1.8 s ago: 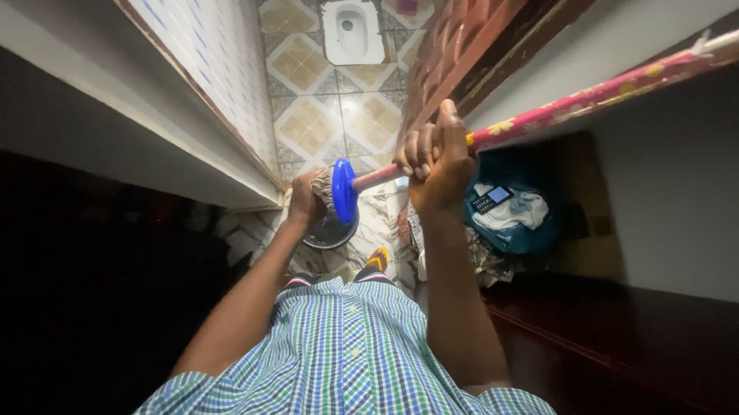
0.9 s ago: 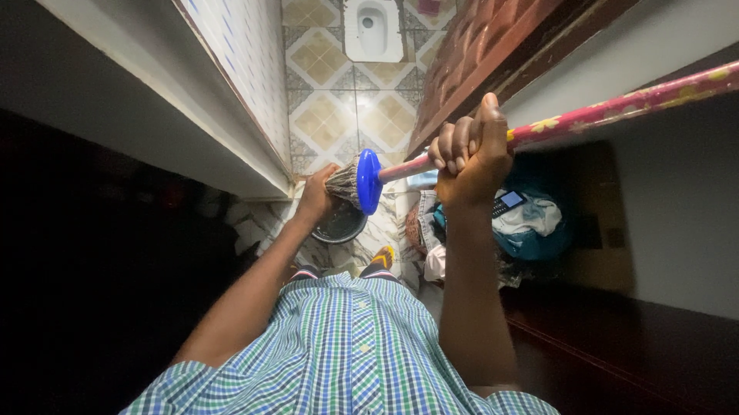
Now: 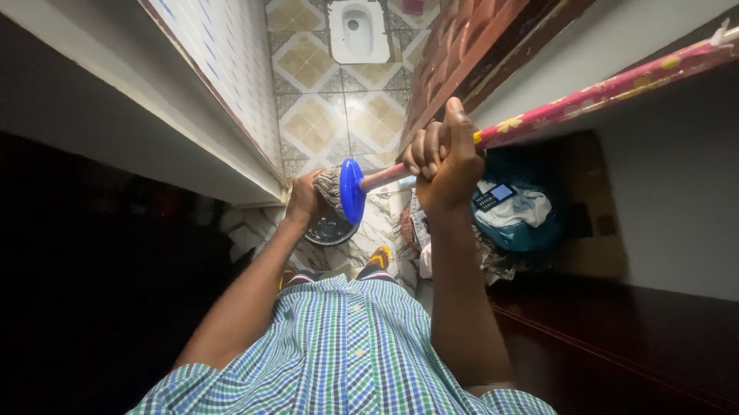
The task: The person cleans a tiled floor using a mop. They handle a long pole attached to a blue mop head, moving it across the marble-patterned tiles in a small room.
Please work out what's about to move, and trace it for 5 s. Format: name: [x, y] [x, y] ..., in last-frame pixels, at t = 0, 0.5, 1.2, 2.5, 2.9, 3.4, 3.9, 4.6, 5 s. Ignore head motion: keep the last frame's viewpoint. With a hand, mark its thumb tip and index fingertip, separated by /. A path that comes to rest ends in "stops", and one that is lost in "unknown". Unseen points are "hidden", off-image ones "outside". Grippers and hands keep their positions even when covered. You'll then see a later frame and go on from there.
mop with pink floral handle and blue head: [390, 175] [393, 174] [395, 173] [391, 172] [408, 163] [474, 150] [441, 164] [424, 290] outside
left hand: [335, 187]/[334, 177] [340, 188]/[335, 178] [332, 187]/[329, 181] [333, 197]/[335, 172] [342, 146]/[347, 125] [438, 172]/[435, 161] [405, 186]/[403, 179] [406, 219]/[427, 221] outside
right hand: [459, 104]/[453, 155] [465, 103]/[460, 157] [467, 99]/[460, 150] [457, 101]/[450, 146] [452, 119]/[435, 148] [452, 130]/[438, 146] [486, 125]/[474, 131] [472, 283]/[454, 284] outside

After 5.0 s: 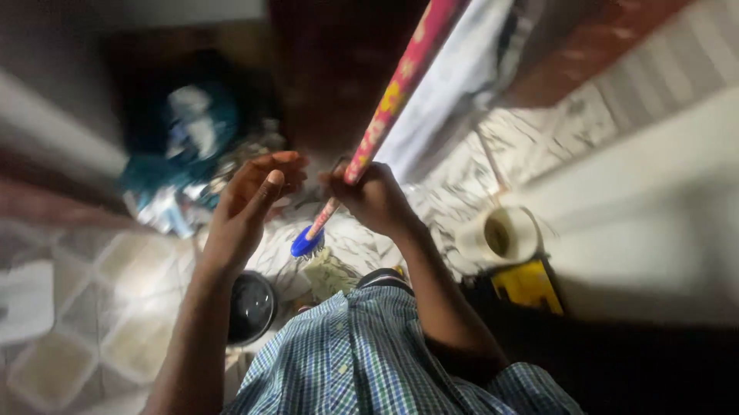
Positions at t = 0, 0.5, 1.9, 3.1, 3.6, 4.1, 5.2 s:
mop with pink floral handle and blue head: [354, 171] [548, 156] [643, 57] outside [729, 2] outside [686, 9]
left hand: [280, 175]/[294, 158] [578, 130]/[582, 117] [675, 3]/[673, 21] outside [723, 15]/[724, 13] [705, 7]/[704, 12] outside
right hand: [323, 180]/[341, 192] [517, 160]/[515, 170] [627, 58]/[618, 63] [699, 12]/[709, 14] [720, 12]/[732, 19] outside [685, 7]/[680, 12]

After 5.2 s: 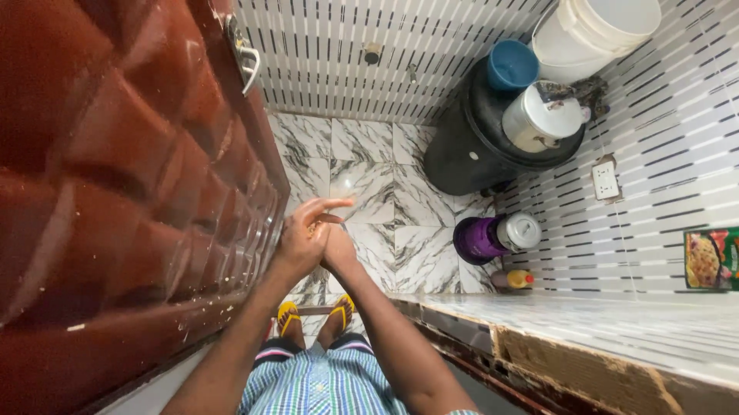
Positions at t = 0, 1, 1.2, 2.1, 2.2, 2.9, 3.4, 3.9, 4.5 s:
mop with pink floral handle and blue head: [313, 231] [383, 217] [357, 219] [413, 199] [412, 207] [424, 197] [407, 224] [431, 222] [436, 229]
left hand: [321, 231]/[345, 206] [376, 241]/[391, 245] [359, 240]/[376, 242] [324, 216]/[330, 206] [321, 219]/[328, 208] [362, 197]/[370, 189] [391, 169]/[401, 164] [378, 166]/[387, 162] [389, 171]/[399, 166]
right hand: [310, 238]/[311, 235] [361, 240]/[360, 237] [340, 241]/[340, 237] [402, 211]/[405, 209] [398, 223]/[403, 224] [409, 208]/[412, 207] [387, 241]/[388, 235] [415, 231]/[414, 228] [416, 228]/[418, 227]

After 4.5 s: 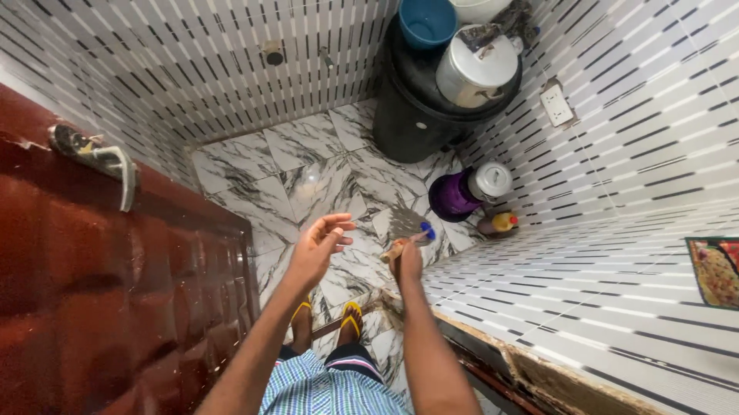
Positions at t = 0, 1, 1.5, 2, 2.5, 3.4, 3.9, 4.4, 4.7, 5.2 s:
mop with pink floral handle and blue head: [413, 240] [360, 222] [330, 213] [413, 209] [420, 209] [436, 188] [451, 173] [441, 188] [409, 207] [407, 211]
left hand: [340, 230]/[349, 217] [335, 224]/[341, 207] [359, 240]/[364, 227] [334, 254]/[341, 241] [331, 253]/[339, 239] [314, 247]/[321, 236] [303, 258]/[310, 245] [317, 255]/[323, 243] [364, 241]/[369, 225] [396, 240]/[409, 218]
right hand: [393, 248]/[394, 244] [296, 250]/[305, 225] [322, 257]/[324, 252] [401, 229]/[411, 221] [401, 236]/[402, 231] [417, 206]/[419, 202] [440, 185]/[438, 183] [430, 201]/[424, 202] [387, 219]/[389, 224] [381, 227]/[374, 227]

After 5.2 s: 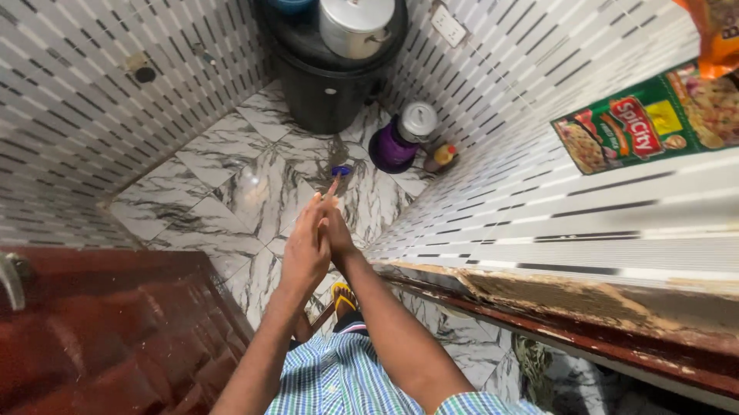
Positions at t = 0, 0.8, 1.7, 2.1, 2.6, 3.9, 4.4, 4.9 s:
mop with pink floral handle and blue head: [333, 188] [389, 194] [280, 223] [308, 225] [297, 224] [357, 222] [337, 198] [334, 190]
left hand: [323, 222]/[326, 197] [371, 221]/[376, 204] [286, 250]/[296, 233] [294, 240]/[300, 222] [343, 237]/[350, 228] [239, 199]/[247, 184] [228, 203]/[234, 187] [223, 206]/[230, 190]
right hand: [313, 212]/[308, 215] [358, 213]/[357, 211] [269, 242]/[264, 257] [275, 261]/[278, 253] [293, 234]/[284, 242] [346, 215]/[352, 224] [349, 200]/[347, 202] [347, 167]/[352, 190]

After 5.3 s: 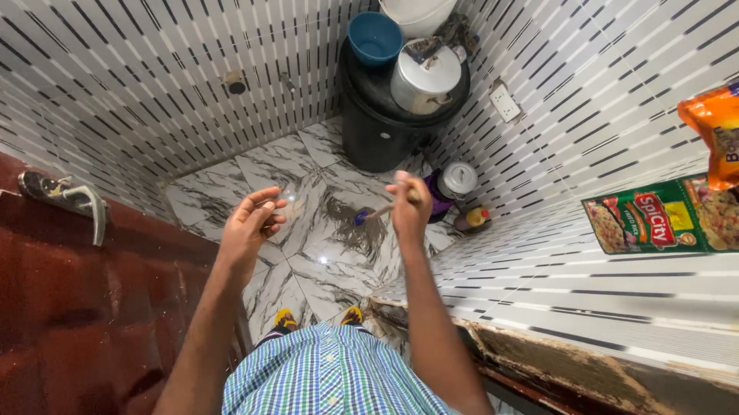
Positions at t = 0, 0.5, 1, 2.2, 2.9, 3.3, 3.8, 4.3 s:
mop with pink floral handle and blue head: [381, 211] [385, 219] [394, 211] [400, 219] [410, 242] [400, 242] [403, 245] [399, 249]
left hand: [268, 205]/[276, 193] [284, 199]/[292, 188] [287, 202]/[295, 189] [303, 204]/[312, 192] [308, 212]/[318, 201] [304, 219]/[314, 208] stops
right hand: [402, 179]/[397, 190] [409, 184]/[404, 198] [448, 170]/[440, 191] [421, 186]/[420, 208] [467, 205]/[451, 217] [432, 201]/[418, 219] [452, 198]/[444, 202] [457, 202]/[442, 211]

